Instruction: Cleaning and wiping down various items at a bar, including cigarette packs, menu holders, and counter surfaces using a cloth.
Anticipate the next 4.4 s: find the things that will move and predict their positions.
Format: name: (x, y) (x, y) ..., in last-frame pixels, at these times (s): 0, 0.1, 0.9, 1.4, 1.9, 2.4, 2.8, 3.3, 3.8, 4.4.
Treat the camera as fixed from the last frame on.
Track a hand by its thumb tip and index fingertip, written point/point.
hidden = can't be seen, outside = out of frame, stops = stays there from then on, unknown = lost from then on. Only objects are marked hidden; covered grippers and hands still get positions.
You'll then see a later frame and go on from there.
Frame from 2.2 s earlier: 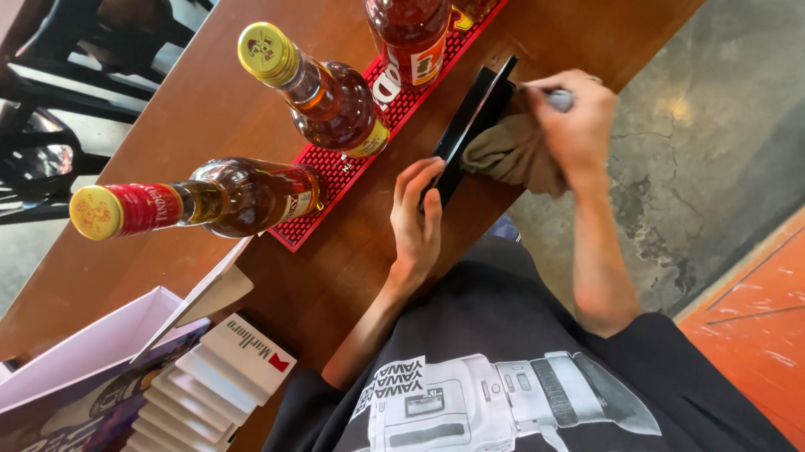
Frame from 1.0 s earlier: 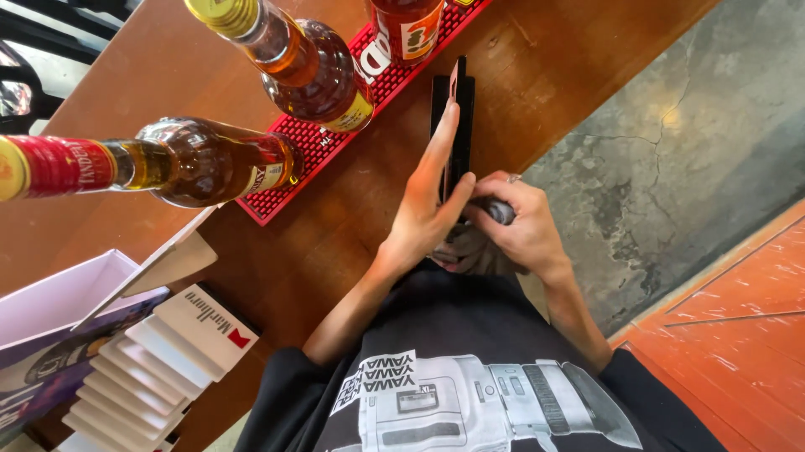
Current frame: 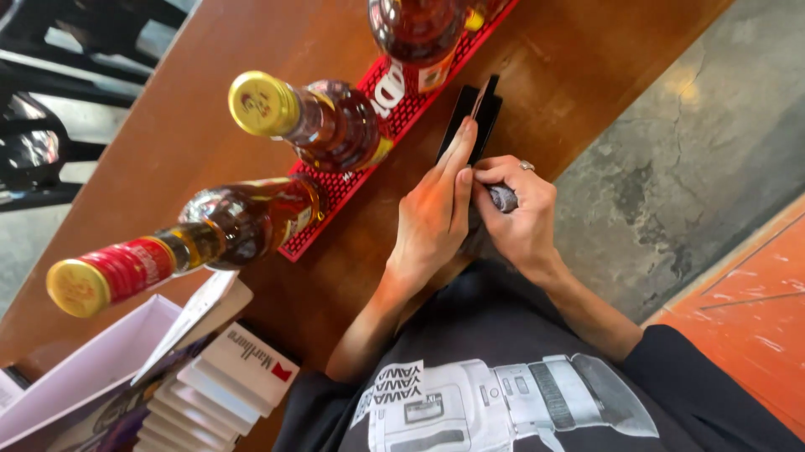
gray cleaning cloth: (488, 220) (491, 208) (508, 183) (493, 205) (470, 248) (481, 211) (497, 176) (456, 254) (448, 250) (453, 241)
Marlboro sign with black base: (473, 126) (476, 122) (490, 156) (468, 171) (473, 167) (475, 152) (472, 141) (483, 129) (504, 106) (505, 105)
left hand: (463, 168)/(467, 124) (464, 168)/(469, 126) (467, 214)/(486, 154) (450, 214)/(457, 149) (451, 214)/(457, 150) (453, 198)/(471, 141) (454, 196)/(471, 140) (463, 177)/(475, 127) (484, 145)/(502, 90) (487, 123)/(502, 86)
right hand: (475, 170)/(483, 168) (478, 162)/(487, 161) (519, 122)/(525, 119) (508, 140)/(510, 135) (481, 197)/(482, 189) (480, 177)/(483, 163) (493, 106)/(506, 107) (474, 205)/(469, 188) (448, 216)/(455, 209) (452, 207)/(465, 198)

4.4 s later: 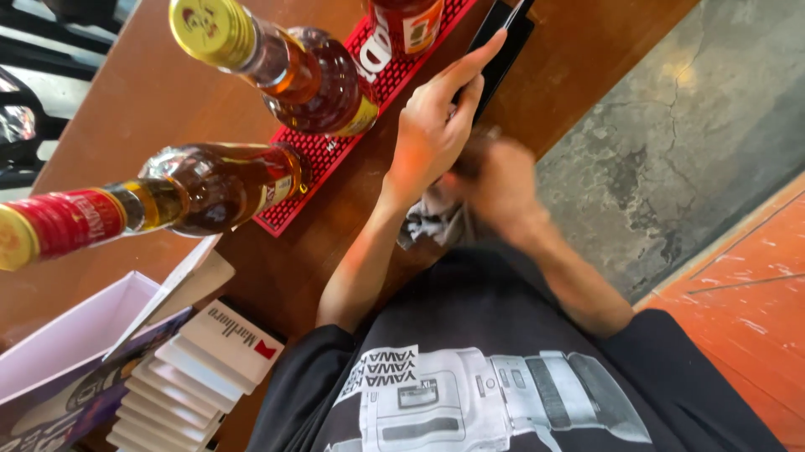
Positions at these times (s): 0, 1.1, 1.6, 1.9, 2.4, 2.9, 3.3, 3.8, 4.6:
gray cleaning cloth: (443, 211) (441, 199) (445, 207) (442, 204) (450, 191) (503, 117) (508, 120) (516, 105) (503, 263)
Marlboro sign with black base: (498, 60) (489, 65) (484, 74) (485, 76) (489, 58) (491, 59) (493, 55) (496, 27) (476, 49)
left hand: (478, 81)/(495, 39) (476, 73)/(492, 37) (471, 77)/(491, 35) (473, 81)/(490, 43) (484, 107)/(488, 43) (459, 114)/(493, 61) (466, 89)/(497, 45) (461, 74)/(480, 21) (502, 274)/(475, 236)
right hand: (442, 176)/(455, 166) (430, 177)/(447, 154) (442, 172)/(443, 161) (447, 165)/(452, 153) (456, 145)/(469, 136) (533, 41)/(543, 34) (464, 162)/(525, 77) (502, 119)/(563, 58) (504, 261)/(498, 223)

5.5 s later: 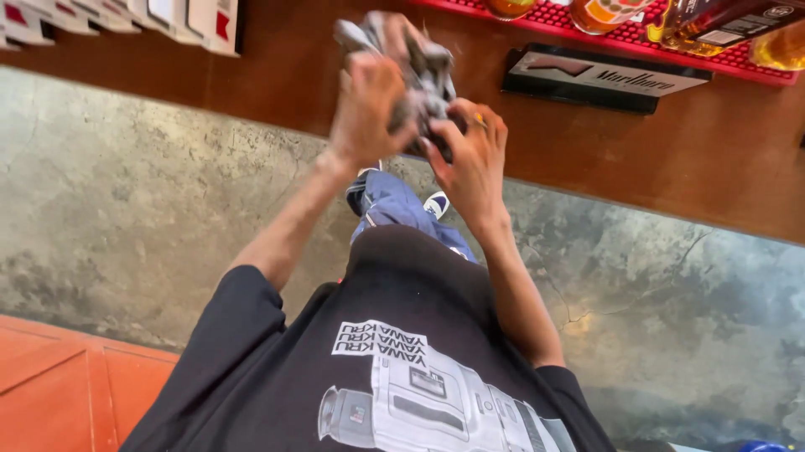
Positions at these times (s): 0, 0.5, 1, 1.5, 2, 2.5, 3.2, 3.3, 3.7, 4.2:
gray cleaning cloth: (415, 75) (427, 77) (437, 85) (272, 49) (312, 61) outside (386, 9) (333, 29) (235, 58) (233, 59)
left hand: (416, 121)/(401, 92) (416, 124)/(418, 74) (431, 128)/(431, 74) (283, 97)/(263, 56) (299, 120)/(304, 69) (289, 67)/(284, 4) (372, 69)/(374, 20) (320, 94)/(314, 38) (225, 100)/(213, 55) (215, 88)/(202, 41)
right hand: (424, 146)/(435, 121) (425, 126)/(415, 79) (424, 134)/(426, 87) (284, 103)/(277, 43) (312, 106)/(315, 64) (306, 49)/(310, 6) (379, 57)/(380, 26) (317, 82)/(322, 43) (251, 117)/(246, 59) (246, 103)/(256, 75)

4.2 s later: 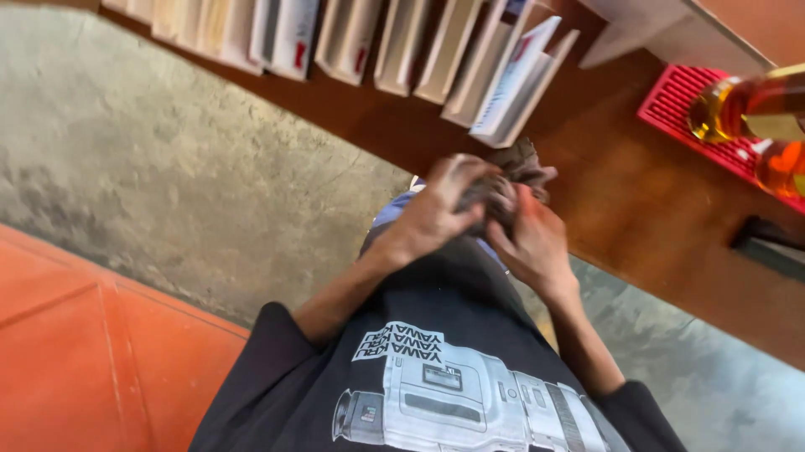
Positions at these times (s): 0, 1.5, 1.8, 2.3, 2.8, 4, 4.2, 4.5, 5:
gray cleaning cloth: (503, 182) (675, 255) (667, 263) (696, 283) (743, 354) (594, 240) (597, 228) (597, 221) (626, 235)
Marlboro sign with black base: (777, 251) (777, 251) (777, 251) (777, 251) (804, 260) (559, 172) (567, 153) stops
left hand: (482, 210)/(493, 169) (671, 259)/(689, 239) (633, 181)/(640, 144) (612, 171)/(608, 147) outside (534, 252)/(530, 240) (540, 232)/(535, 220) (575, 268)/(576, 264) (633, 269)/(629, 238)
right hand: (491, 218)/(506, 192) (646, 273)/(658, 267) (675, 287)/(680, 269) (711, 303)/(708, 282) (765, 375)/(762, 349) (610, 244)/(602, 216) (614, 234)/(606, 204) (615, 242)/(620, 216) (597, 280)/(608, 237)

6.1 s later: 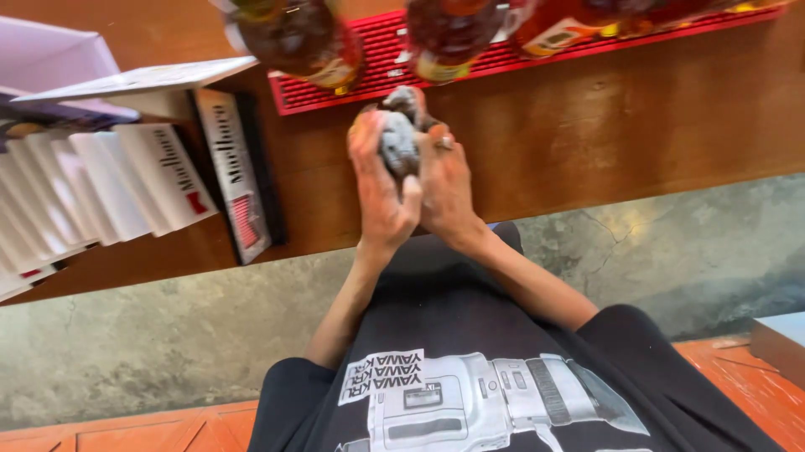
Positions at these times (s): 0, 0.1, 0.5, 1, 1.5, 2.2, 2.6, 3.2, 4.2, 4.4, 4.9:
gray cleaning cloth: (400, 132) (457, 124) (751, 74) (754, 112) (394, 173) (677, 142) outside outside outside outside outside
left hand: (412, 173)/(375, 119) (470, 165)/(441, 103) (751, 124)/(759, 48) (743, 151)/(764, 77) (412, 220)/(369, 180) (675, 190)/(676, 127) outside outside outside outside outside
right hand: (399, 159)/(405, 129) (455, 151)/(463, 121) (728, 100)/(742, 81) (708, 127)/(752, 100) (393, 220)/(394, 169) (638, 178)/(677, 146) outside outside outside outside outside

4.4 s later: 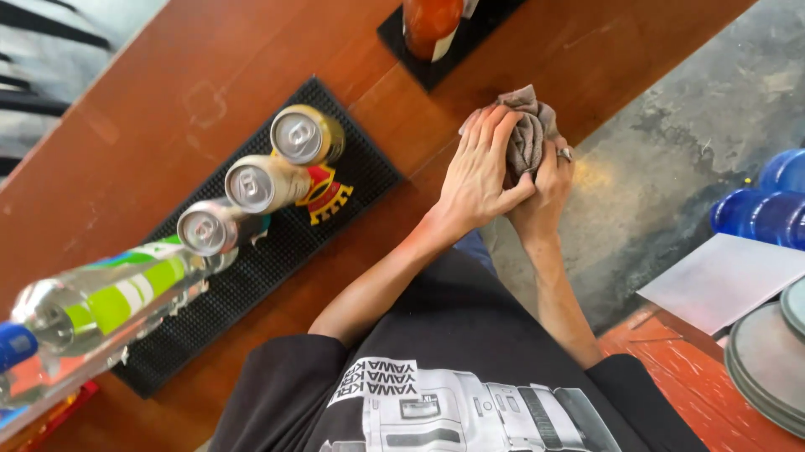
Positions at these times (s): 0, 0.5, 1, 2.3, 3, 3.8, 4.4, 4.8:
gray cleaning cloth: (528, 132) (459, 181) (378, 136) (407, 104) (345, 23) (399, 112) (352, 52) (351, 40)
gold beer can: (309, 136) (309, 136) (309, 136) (309, 136) (309, 136) (309, 136) (309, 136) (298, 109)
left hand: (531, 179)/(513, 114) (421, 266)/(401, 212) (392, 242)/(361, 195) (453, 139)/(404, 101) (381, 50)/(330, 28) (446, 128)/(409, 104) (385, 52)/(328, 49) (400, 52)/(339, 38)
right hand: (501, 165)/(534, 139) (465, 198)/(480, 179) (383, 139)/(394, 94) (454, 144)/(426, 90) (365, 131)/(341, 42) (434, 191)/(414, 108) (349, 83)/(334, 24) (293, 84)/(285, 48)

